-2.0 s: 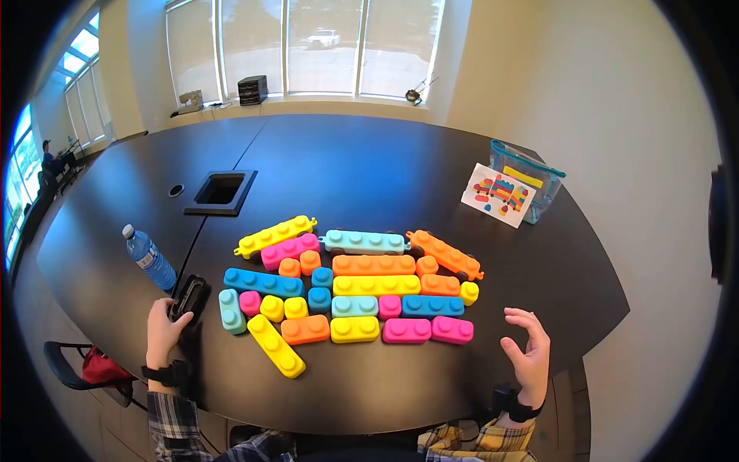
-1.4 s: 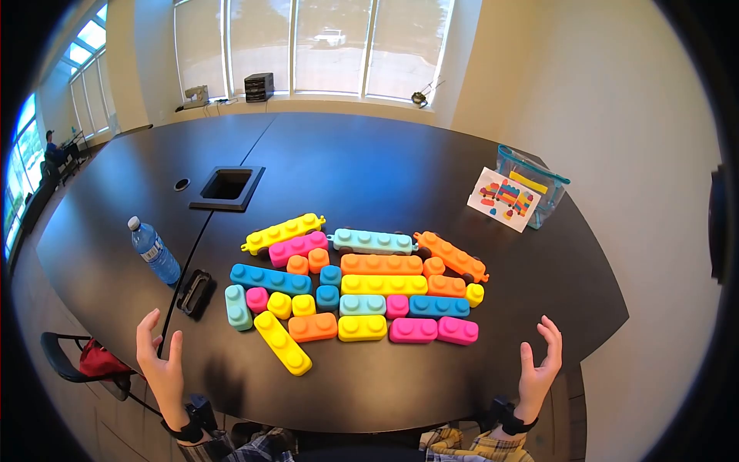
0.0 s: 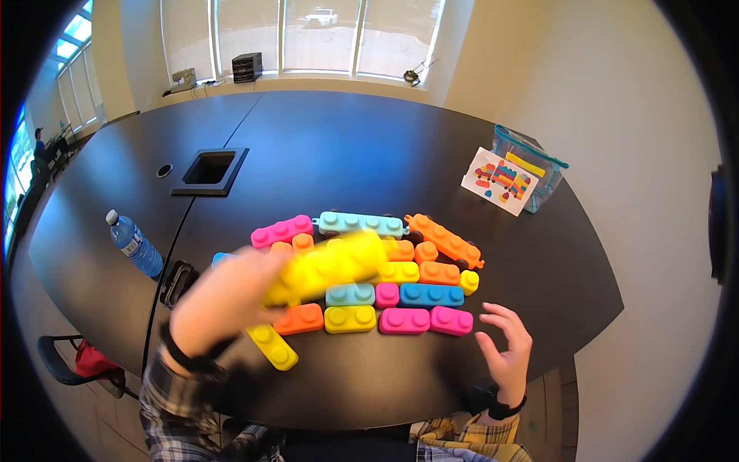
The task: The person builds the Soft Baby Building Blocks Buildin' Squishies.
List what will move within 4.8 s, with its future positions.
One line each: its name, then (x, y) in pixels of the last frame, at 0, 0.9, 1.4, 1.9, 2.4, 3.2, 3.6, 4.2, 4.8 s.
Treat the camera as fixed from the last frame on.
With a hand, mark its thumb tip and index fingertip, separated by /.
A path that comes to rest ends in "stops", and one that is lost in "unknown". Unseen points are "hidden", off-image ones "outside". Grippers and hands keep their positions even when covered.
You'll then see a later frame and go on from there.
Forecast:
yellow wheeled train base: (323, 266) (368, 351) (363, 349) (358, 349) stops
pink one-stud block: (238, 291) (238, 291) (238, 291) (238, 291) (234, 282) (317, 346) stops
pink three-stud block: (282, 230) (282, 230) (282, 230) (282, 230) (282, 230) (282, 230) (282, 230) (282, 232) (365, 315)
left hand: (282, 313)/(289, 255) (332, 373)/(339, 339) (329, 369)/(327, 341) (282, 334)/(278, 305) (232, 289)/(224, 277) (319, 355)/(312, 336) (267, 260)/(261, 239) (259, 237)/(252, 228) (329, 325)/(329, 297)
right hand: (478, 330)/(488, 314) (410, 351)/(413, 347) (407, 350)/(411, 345) (405, 354)/(410, 347) (405, 352)/(408, 346) (404, 350)/(405, 345) (408, 351)/(407, 346) (405, 352)/(406, 348) (385, 337)/(382, 289)

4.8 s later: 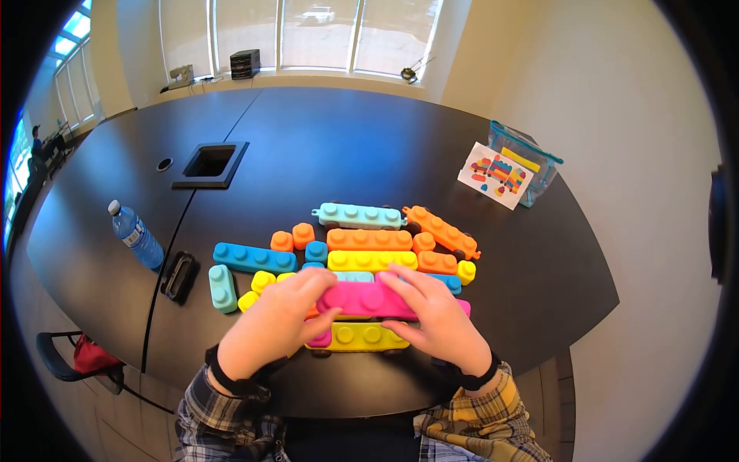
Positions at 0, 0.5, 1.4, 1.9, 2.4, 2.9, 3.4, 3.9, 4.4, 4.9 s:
yellow wheeled train base: (358, 336) (360, 347) (356, 348) (359, 346) (359, 347) (358, 347) (342, 347) (340, 347) (356, 347) (356, 348)
pink three-stud block: (367, 299) (375, 331) (369, 333) (371, 331) (372, 330) (372, 331) (374, 326) (369, 330) (376, 331) (376, 331)
yellow one-stud block: (465, 271) (465, 271) (465, 271) (465, 271) (466, 271) (469, 258) (347, 326) stops
left hand: (332, 308)/(332, 280) (319, 346)/(318, 317) stops
right hand: (386, 321)/(383, 273) (391, 345)/(386, 311) (379, 345)/(373, 314) (407, 335)/(404, 313) (471, 265)/(478, 250) (468, 257)/(475, 245) (346, 333)/(353, 314) (344, 337)/(348, 316) (365, 282)/(373, 269) (378, 271)/(386, 258)

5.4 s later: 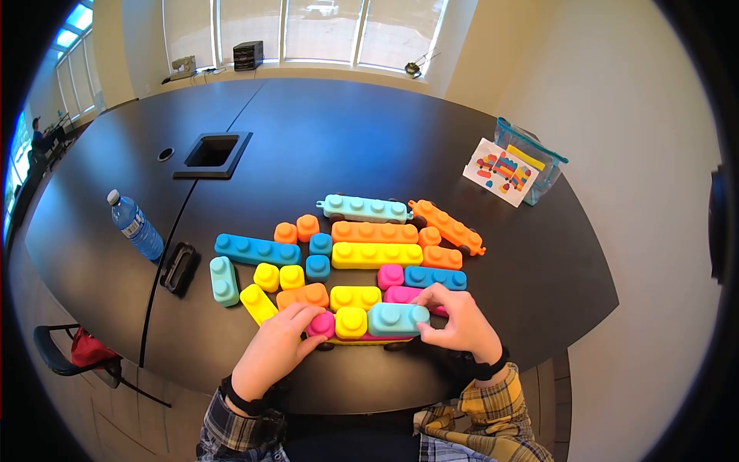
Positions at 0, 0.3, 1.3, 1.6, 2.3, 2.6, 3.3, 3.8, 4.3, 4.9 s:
orange one-stud block: (285, 232) (285, 232) (285, 232) (285, 232) (287, 231) (345, 274) (383, 318) (377, 318) stops
orange one-stud block: (307, 226) (307, 226) (307, 226) (307, 226) (307, 226) (307, 226) (307, 226) (307, 226) (308, 226) (350, 231)
left hand: (325, 337)/(322, 309) (326, 338)/(322, 311) (325, 337)/(321, 311) (316, 327)/(314, 299) (280, 230)/(280, 216) (338, 287)/(333, 259) (387, 324)/(388, 306) (364, 307)/(368, 263) (306, 223)/(302, 215) (340, 232)/(339, 211)
right hand: (417, 324)/(419, 304) (399, 330)/(392, 303) (397, 333)/(390, 303) (405, 334)/(406, 300) unknown

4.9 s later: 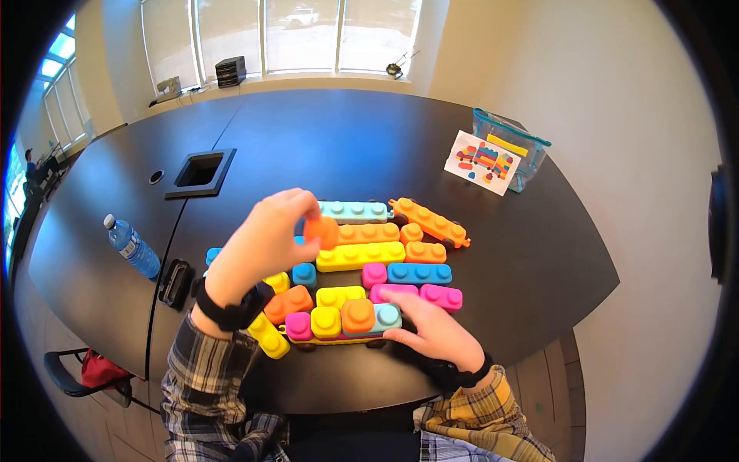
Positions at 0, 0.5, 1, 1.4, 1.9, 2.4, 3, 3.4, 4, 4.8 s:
yellow wheeled train base: (341, 341) (361, 342) (351, 341) (352, 342) (355, 347) (265, 212) (252, 229) (254, 238) (261, 239) (261, 239)
pink one-stud block: (299, 326) hidden hidden hidden hidden hidden hidden (227, 232) (225, 239) (225, 239)
pink three-stud block: (354, 336) (365, 338) (358, 337) (359, 337) (314, 273) (270, 203) (258, 221) (259, 232) (266, 230) (266, 230)
yellow one-stud block: (326, 322) (337, 319) (326, 322) (334, 325) (336, 330) (239, 187) (234, 209) (235, 219) stops
light blue two-stud block: (382, 319) (385, 323) (372, 333) (375, 333) (379, 340) (286, 187) (267, 205) (270, 216) stops
orange one-stud block: (358, 315) (359, 315) (359, 314) (365, 316) (371, 323) (268, 167) (252, 190) (255, 201) stops
orange one-stud block: (321, 233) (401, 291) (391, 312) (399, 312) (405, 317) (300, 159) (273, 181) (276, 192) stops
left hand: (312, 235)/(309, 215) (366, 323)/(363, 276) (322, 339)/(323, 304) (323, 346)/(333, 300) (329, 348)/(330, 309) (243, 218)/(237, 181) (239, 232)/(231, 208) (241, 243)/(233, 217) (240, 236)/(236, 201) (242, 242)/(243, 208)
right hand: (384, 330)/(385, 287) (396, 307)/(396, 265) (389, 330)/(384, 292) (387, 336)/(382, 300) (391, 340)/(389, 307) (298, 196)/(295, 157) (279, 212)/(272, 187) (285, 222)/(274, 195) (350, 213)/(344, 188) (378, 229)/(368, 199)

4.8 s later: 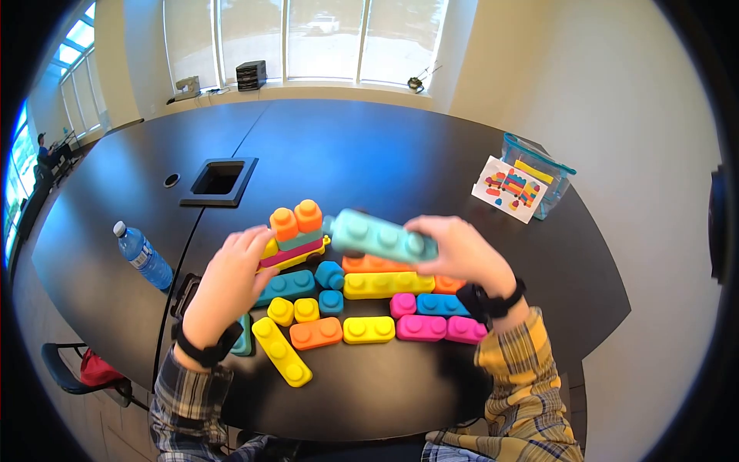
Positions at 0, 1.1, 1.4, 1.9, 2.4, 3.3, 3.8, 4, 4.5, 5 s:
light blue wheeled train base: (381, 238) (386, 364) (387, 362) (386, 363) (387, 363) (389, 369) (388, 377) (387, 378) (386, 376) (381, 374)
orange four-stud block: (379, 264) (379, 264) (379, 264) (379, 264) (384, 259) (400, 336) (387, 356) (387, 358) (384, 359) (379, 358)
left hand: (269, 267)/(273, 232) (348, 381)/(348, 353) (349, 380)/(350, 352) (349, 380)/(351, 355) (345, 375)/(349, 356) (351, 363)/(334, 304) (347, 371)/(341, 345) (346, 374)/(340, 348) (346, 373)/(339, 349) (338, 372)/(330, 348)
right hand: (415, 261)/(406, 230) (425, 365)/(426, 346) (425, 363)/(427, 349) (442, 303)/(446, 284) (419, 262)/(423, 252) (455, 339)/(461, 320) (432, 356)/(437, 339) (432, 358)/(436, 341) (425, 361)/(431, 343) (420, 359)/(428, 342)

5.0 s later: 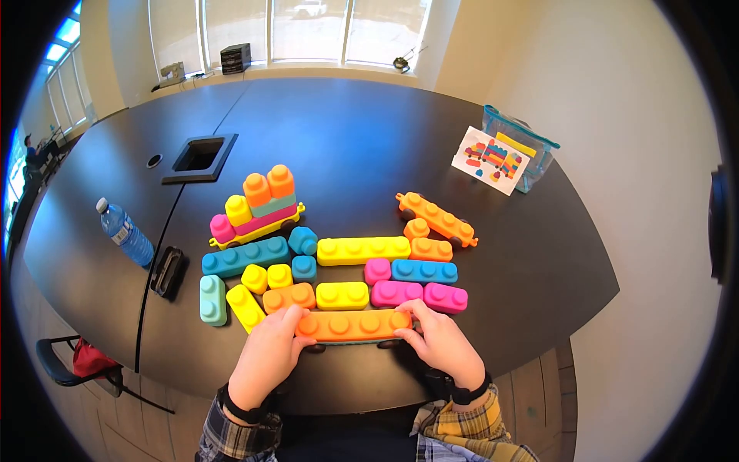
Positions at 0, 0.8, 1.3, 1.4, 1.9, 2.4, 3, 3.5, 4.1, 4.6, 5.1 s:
teal one-stud block: (304, 268) (304, 268) (307, 268) (308, 268) (298, 322) (305, 322) stops
yellow three-stud block: (246, 307) (246, 307) (246, 307) (246, 307) (246, 307) (246, 307) (246, 307) (246, 307) (246, 307) (244, 320) (325, 297)
left hand: (311, 340)/(302, 315) (306, 336)/(298, 310) (299, 271)/(294, 257) (300, 270)/(297, 255) (297, 334)/(289, 309) (309, 331)/(298, 307) (310, 332)/(296, 306) (316, 339)/(307, 302) (280, 325)/(269, 280) (228, 300)/(229, 281) (293, 293)/(281, 270)
right hand: (395, 327)/(402, 308) (396, 327)/(404, 307) (394, 327)/(403, 308) (394, 327)/(403, 307) (393, 328)/(401, 308) (395, 328)/(402, 308) (395, 328)/(403, 308) (393, 293)/(400, 272) (385, 265)/(391, 245) (397, 304)/(396, 284) (354, 320)/(358, 264)

